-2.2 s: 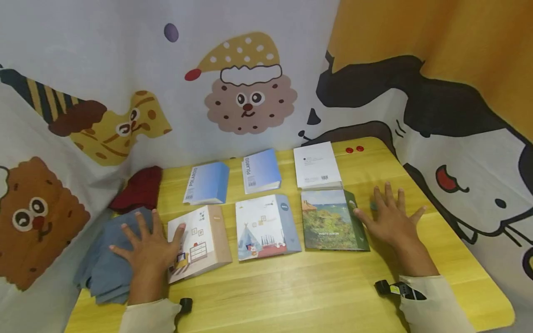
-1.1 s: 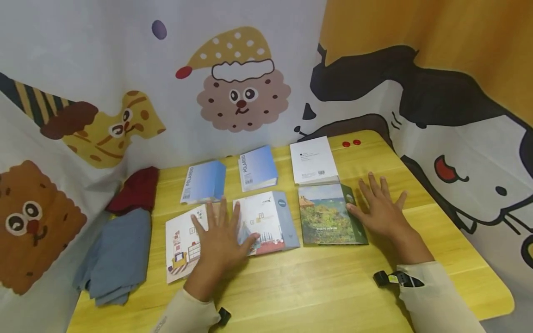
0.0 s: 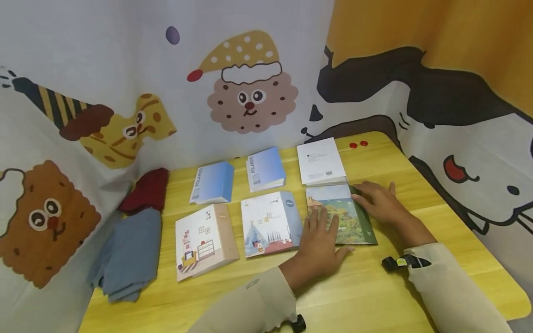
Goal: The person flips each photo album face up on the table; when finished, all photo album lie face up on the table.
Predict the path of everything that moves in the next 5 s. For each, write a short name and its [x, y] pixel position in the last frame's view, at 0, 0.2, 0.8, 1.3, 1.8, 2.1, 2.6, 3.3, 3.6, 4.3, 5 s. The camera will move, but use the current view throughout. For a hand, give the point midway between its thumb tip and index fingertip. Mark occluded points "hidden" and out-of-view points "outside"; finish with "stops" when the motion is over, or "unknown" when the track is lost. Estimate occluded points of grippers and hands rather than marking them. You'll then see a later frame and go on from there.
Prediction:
green landscape photo album: [339, 216] [339, 216] [347, 212] [353, 204] [344, 210] [339, 221] stops
photo album with blue tent picture: [272, 224] [272, 224] [272, 224] [272, 224] [272, 224] [272, 224] [272, 224] [272, 224] [273, 223] [273, 221] [281, 215]
left hand: [348, 229] [346, 228] [351, 226] [349, 222] [346, 223] [346, 230] [347, 231] [293, 232] unknown
right hand: [355, 191] [354, 190] [361, 183] [367, 179] [349, 193] [342, 206] [342, 204] [293, 202] [287, 200] [290, 197] [281, 197]

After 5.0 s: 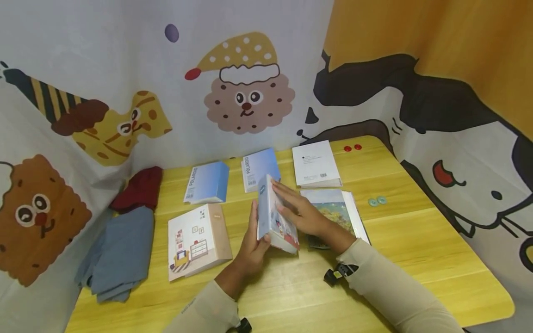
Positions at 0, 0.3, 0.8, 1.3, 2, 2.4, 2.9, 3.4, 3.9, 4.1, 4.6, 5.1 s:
white and beige illustrated photo album: [198, 240] [198, 240] [198, 240] [198, 240] [197, 239] [199, 239] [200, 237] [209, 229] [202, 226] [198, 229] [199, 232] [198, 234]
left hand: [264, 218] [267, 227] [252, 226] [219, 229] unknown
right hand: [277, 197] [273, 214] [268, 221] [244, 223] [218, 222] [218, 223] [217, 217] [215, 210] [210, 229] [214, 234] [218, 235] [222, 214]

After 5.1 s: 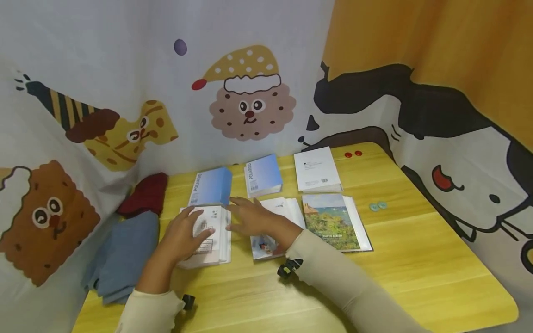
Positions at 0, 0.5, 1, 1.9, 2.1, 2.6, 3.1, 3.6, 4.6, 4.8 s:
small blue Polaroid album: [211, 187] [211, 186] [212, 187] [214, 180] [215, 178] [216, 177] [216, 177] [211, 181] [214, 186] [215, 186]
left hand: [207, 220] [217, 194] [217, 195] [213, 186] [211, 184] [208, 178] [211, 183] [209, 186] [210, 188] [220, 186]
right hand: [225, 217] [226, 196] [226, 200] [227, 197] [226, 194] [220, 192] [219, 195] [226, 195] [274, 187] [276, 188]

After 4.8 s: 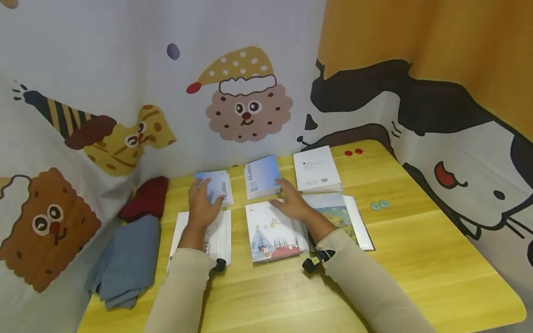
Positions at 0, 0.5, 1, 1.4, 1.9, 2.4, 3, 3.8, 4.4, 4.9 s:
small blue Polaroid album: [263, 177] [262, 177] [261, 176] [261, 175] [262, 170] [249, 176] [250, 182] [255, 184] stops
left hand: [218, 188] [263, 189] [264, 193] [263, 193] [263, 188] [250, 181] [246, 185] [256, 191] [269, 191] [314, 191]
right hand: [274, 189] [274, 192] [274, 193] [274, 190] [271, 186] [267, 190] [270, 191] [272, 197] [300, 181] [333, 183]

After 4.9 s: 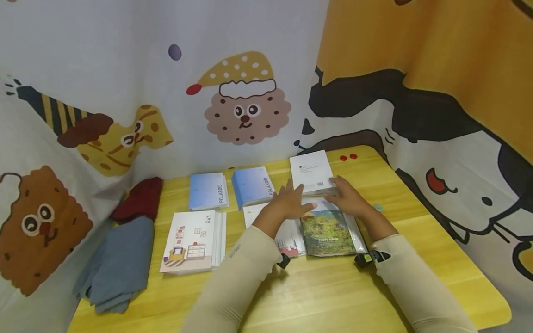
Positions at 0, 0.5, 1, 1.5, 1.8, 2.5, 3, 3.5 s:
small white photo album: [313, 174] [313, 174] [313, 174] [314, 170] [315, 166] [295, 168] [297, 169] [301, 174]
left hand: [311, 194] [319, 199] [322, 202] [325, 200] [322, 196] [299, 179] [297, 181] [300, 183]
right hand: [329, 187] [332, 187] [331, 188] [337, 181] [336, 180] [313, 197] stops

